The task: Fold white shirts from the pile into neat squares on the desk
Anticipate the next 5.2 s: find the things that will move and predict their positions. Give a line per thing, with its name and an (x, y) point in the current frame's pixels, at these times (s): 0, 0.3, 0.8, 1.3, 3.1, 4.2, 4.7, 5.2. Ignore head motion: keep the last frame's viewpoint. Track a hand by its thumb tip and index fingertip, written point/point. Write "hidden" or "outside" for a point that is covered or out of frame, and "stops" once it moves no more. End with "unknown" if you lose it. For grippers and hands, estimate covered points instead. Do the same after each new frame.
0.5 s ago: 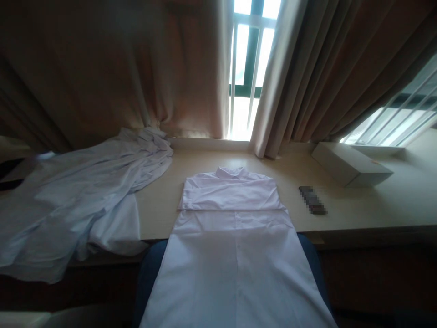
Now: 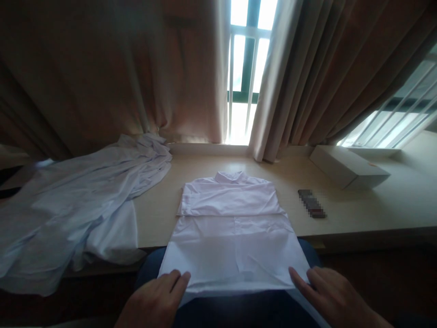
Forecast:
white collared shirt: (234, 235) (231, 220) (230, 201) (230, 202) (233, 209) stops
left hand: (167, 299)/(190, 281) (174, 210)/(178, 215) (191, 160)/(193, 158) (189, 192)/(182, 190) (200, 186)/(197, 191) (194, 189)/(193, 192) (191, 187)/(191, 191) unknown
right hand: (310, 287)/(290, 274) (287, 201)/(274, 199) (254, 153)/(248, 152) (271, 185)/(276, 182) (254, 169)/(255, 173) (266, 169)/(269, 167) unknown

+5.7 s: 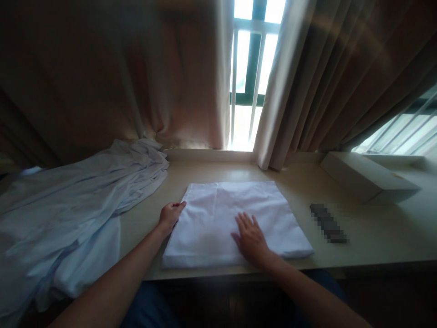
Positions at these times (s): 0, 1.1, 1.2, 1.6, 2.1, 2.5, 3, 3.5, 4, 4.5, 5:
right hand: (236, 231)/(237, 216) (277, 240)/(281, 222) (280, 239)/(285, 222) (278, 238)/(284, 222) (278, 238)/(283, 221) (278, 238)/(283, 221) (278, 239)/(283, 222) (210, 258)/(210, 234) (181, 214)/(184, 201) (180, 195)/(186, 186) (219, 192)/(218, 186)

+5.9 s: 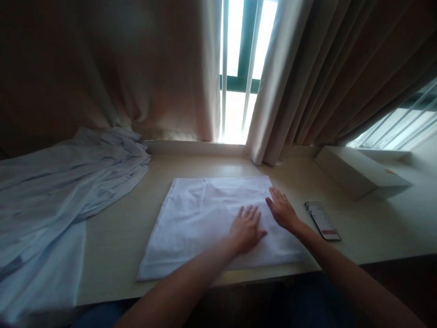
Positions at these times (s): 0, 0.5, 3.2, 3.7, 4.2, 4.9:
white collared shirt: (222, 223) (222, 223) (220, 226) (222, 226) (225, 234) (223, 263)
left hand: (264, 231)/(260, 209) (310, 267)/(303, 231) (172, 201)/(170, 201) (172, 199)/(165, 200) (161, 289)/(169, 250) (120, 307)/(154, 274)
right hand: (266, 201)/(269, 189) (263, 218)/(272, 206) unknown

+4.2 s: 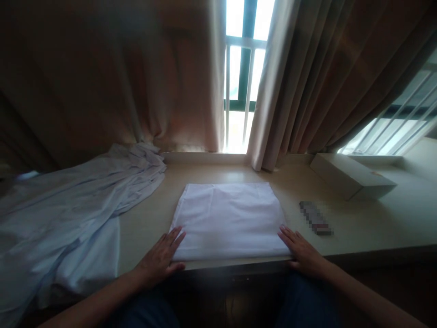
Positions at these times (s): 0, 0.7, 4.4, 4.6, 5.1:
white collared shirt: (230, 220) (228, 236) (228, 213) stops
left hand: (180, 265)/(186, 236) (151, 277)/(176, 252) unknown
right hand: (288, 263)/(279, 235) (299, 260)/(283, 251) (273, 206)/(273, 202) (267, 203)/(269, 195) (258, 212)/(266, 201)

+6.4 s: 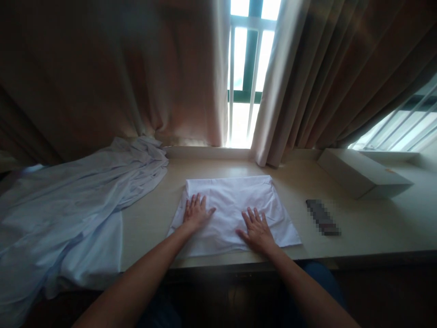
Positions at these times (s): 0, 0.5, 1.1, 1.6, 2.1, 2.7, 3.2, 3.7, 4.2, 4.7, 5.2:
left hand: (214, 210)/(206, 198) (206, 187)/(196, 181) (198, 206)/(193, 194) (175, 238)/(166, 226) (177, 232)/(168, 221) (232, 241)/(231, 223) (233, 242)/(231, 223) (217, 196)/(211, 190) (211, 186)/(202, 180) (208, 189)/(199, 182) (208, 189)/(197, 182)
right hand: (238, 231)/(244, 213) (238, 230)/(243, 211) (238, 231)/(243, 213) (238, 232)/(244, 214) (239, 232)/(245, 214) (245, 227)/(251, 212) (261, 189)/(271, 182) (261, 190)/(270, 184) (261, 190)/(270, 183) (208, 187)/(214, 180) (252, 185)/(264, 181)

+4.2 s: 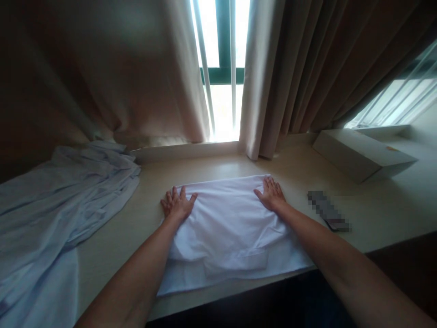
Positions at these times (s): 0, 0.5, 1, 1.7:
right hand: (256, 190)/(266, 179) (191, 198)/(198, 186) (245, 185)/(258, 177) (253, 185)/(263, 177)

